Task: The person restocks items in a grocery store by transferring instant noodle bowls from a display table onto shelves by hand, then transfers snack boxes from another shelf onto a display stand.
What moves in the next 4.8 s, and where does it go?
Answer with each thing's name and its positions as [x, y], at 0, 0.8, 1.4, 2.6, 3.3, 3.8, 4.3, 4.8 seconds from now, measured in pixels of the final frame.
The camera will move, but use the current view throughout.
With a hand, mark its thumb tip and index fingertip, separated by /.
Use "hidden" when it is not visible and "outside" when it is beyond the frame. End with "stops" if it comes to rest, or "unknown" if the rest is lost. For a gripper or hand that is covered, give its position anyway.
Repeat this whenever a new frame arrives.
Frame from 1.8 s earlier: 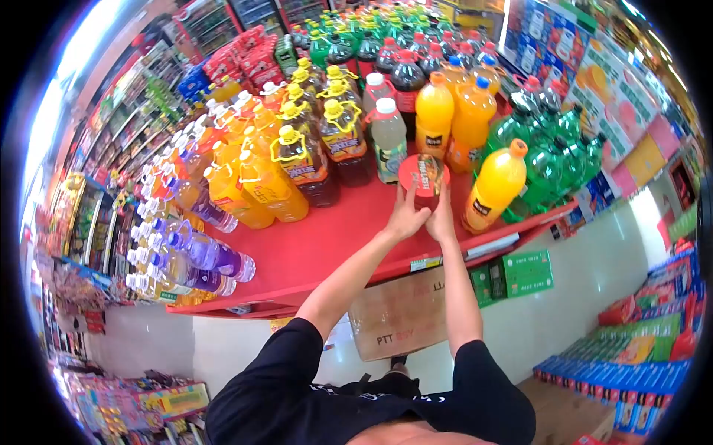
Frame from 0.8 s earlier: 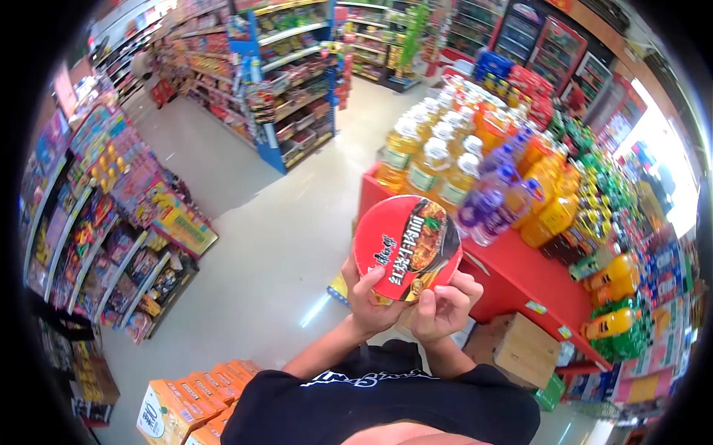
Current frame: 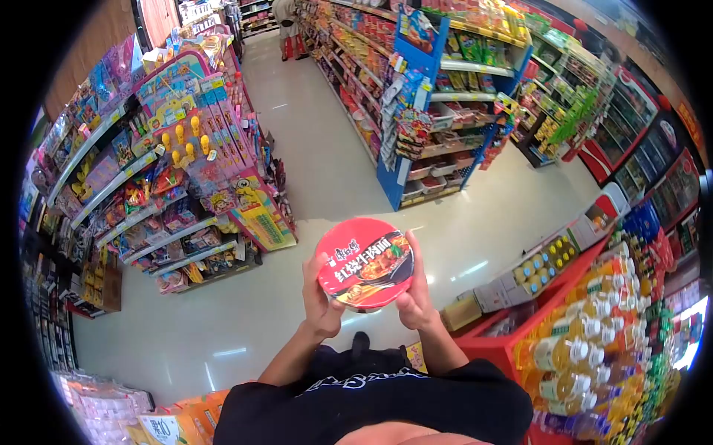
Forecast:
red instant noodle bowl: [364, 265] [338, 100] [317, 58] [349, 20] [361, 21] stops
left hand: [338, 302]/[317, 253] [314, 83]/[317, 84] [307, 47]/[303, 48] [339, 18]/[339, 16] [354, 14]/[356, 14] outside outside outside
right hand: [394, 297]/[408, 234] [338, 97]/[355, 81] [321, 60]/[328, 50] [342, 21]/[353, 16] [355, 20]/[357, 17] [345, 22]/[348, 21] [318, 42]/[318, 41] [315, 57]/[315, 58]

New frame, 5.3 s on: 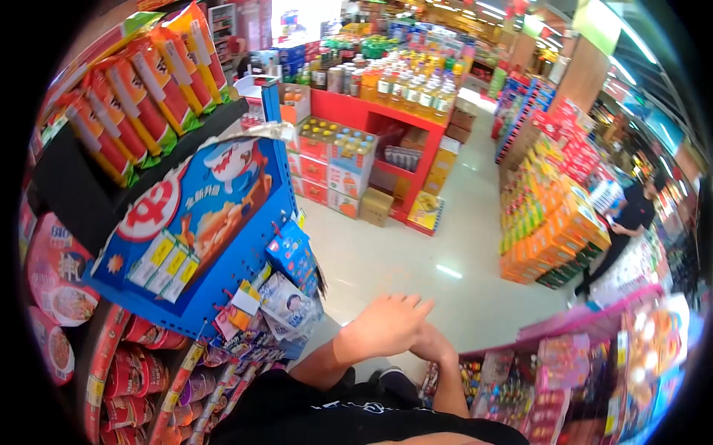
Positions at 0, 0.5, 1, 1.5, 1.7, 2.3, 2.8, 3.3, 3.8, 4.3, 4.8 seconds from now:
left hand: [431, 329]/[428, 301] [422, 186]/[411, 180] [352, 173]/[337, 178] [294, 123]/[283, 126] [291, 138]/[283, 145] [228, 111]/[221, 117] [188, 115]/[188, 113] [146, 141]/[143, 146] [103, 188]/[101, 197] [76, 239]/[75, 249] [72, 273]/[75, 282]
right hand: [395, 341]/[398, 319] [425, 206]/[423, 194] [381, 171]/[377, 167] [323, 120]/[322, 118] [304, 129]/[303, 131] [229, 113]/[225, 115] [191, 120]/[192, 121] [149, 146]/[149, 150] [98, 179]/[96, 185] [74, 225]/[73, 232] [62, 268]/[63, 278]

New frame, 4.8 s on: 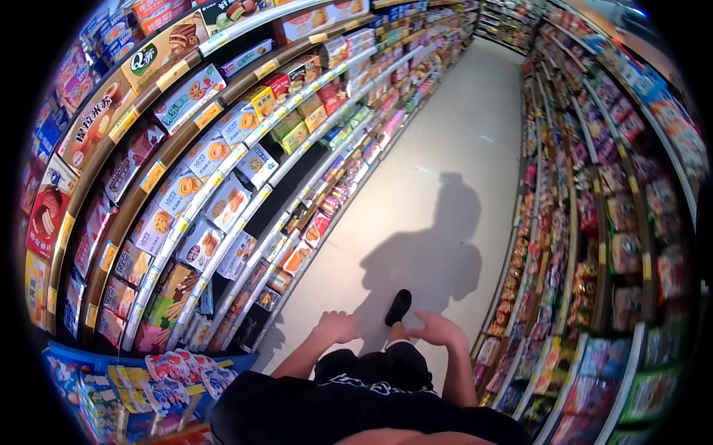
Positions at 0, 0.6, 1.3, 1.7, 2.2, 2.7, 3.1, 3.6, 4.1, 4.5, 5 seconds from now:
orange Q cake snack box: [312, 67] [312, 67] [312, 67] [311, 66] [331, 56] [379, 169] [407, 290] outside outside outside hidden
left hand: [357, 337]/[347, 323] [387, 203]/[372, 200] [343, 74]/[324, 70] [325, 67]/[304, 67] [342, 62]/[333, 58] [389, 174]/[391, 192] [413, 307]/[422, 314] outside outside outside unknown
right hand: [407, 332]/[417, 313] [407, 175]/[405, 165] [343, 69]/[340, 67] [313, 59]/[308, 60] [339, 49]/[322, 51] [392, 151]/[360, 173] [416, 273]/[392, 296] outside outside outside unknown

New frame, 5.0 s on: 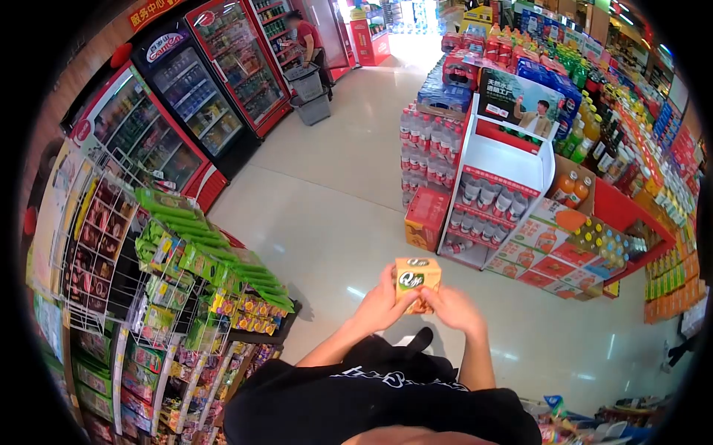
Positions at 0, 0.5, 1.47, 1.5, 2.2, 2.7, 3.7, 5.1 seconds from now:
orange Q cake snack box: [418, 284] [472, 211] [480, 142] stops
left hand: [415, 294]/[393, 264] [469, 219]/[454, 191] [495, 146]/[480, 138] [497, 146]/[482, 138] [426, 206]/[414, 201] [356, 376]/[335, 372] outside unknown
right hand: [424, 290]/[428, 291] [477, 220]/[478, 213] [484, 145]/[488, 151] [484, 144]/[488, 150] [409, 172]/[408, 165] [378, 386]/[362, 371] outside unknown

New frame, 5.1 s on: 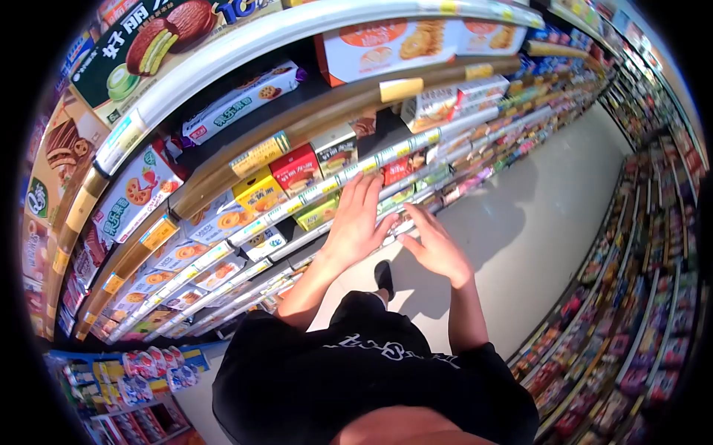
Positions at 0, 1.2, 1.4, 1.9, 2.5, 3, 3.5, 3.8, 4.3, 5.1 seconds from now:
orange Q cake snack box: [363, 125] [422, 116] [420, 177] outside outside outside outside outside outside [109, 436]
left hand: [392, 216]/[379, 177] [411, 152]/[386, 131] [421, 205]/[376, 204] outside outside outside outside outside outside [109, 440]/[111, 444]
right hand: [402, 239]/[407, 204] [426, 144]/[431, 119] [434, 193]/[419, 161] outside/[342, 436] outside outside outside outside outside [106, 436]/[107, 435]

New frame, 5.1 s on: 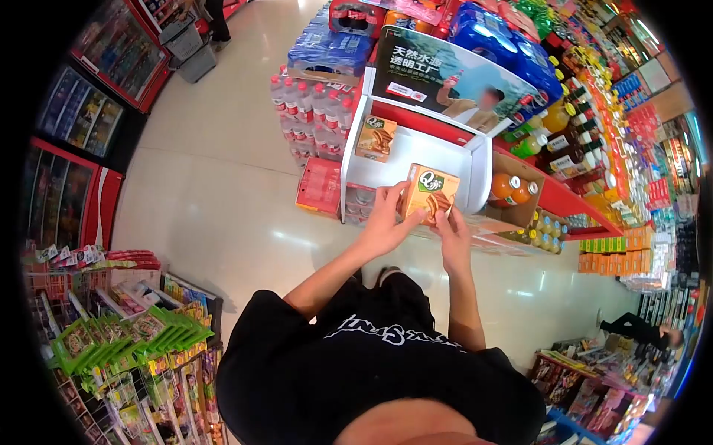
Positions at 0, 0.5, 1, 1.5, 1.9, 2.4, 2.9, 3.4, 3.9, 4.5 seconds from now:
orange Q cake snack box: [430, 195] [404, 148] [408, 146] [408, 146] hidden hidden hidden hidden hidden hidden
left hand: [420, 214]/[406, 184] [410, 173]/[389, 158] [368, 209]/[349, 196] [235, 390]/[225, 383] outside/[250, 444] outside outside outside outside outside
right hand: [439, 211]/[439, 198] [418, 164]/[420, 163] [405, 162]/[425, 142] [255, 386]/[224, 369] outside outside outside outside outside outside

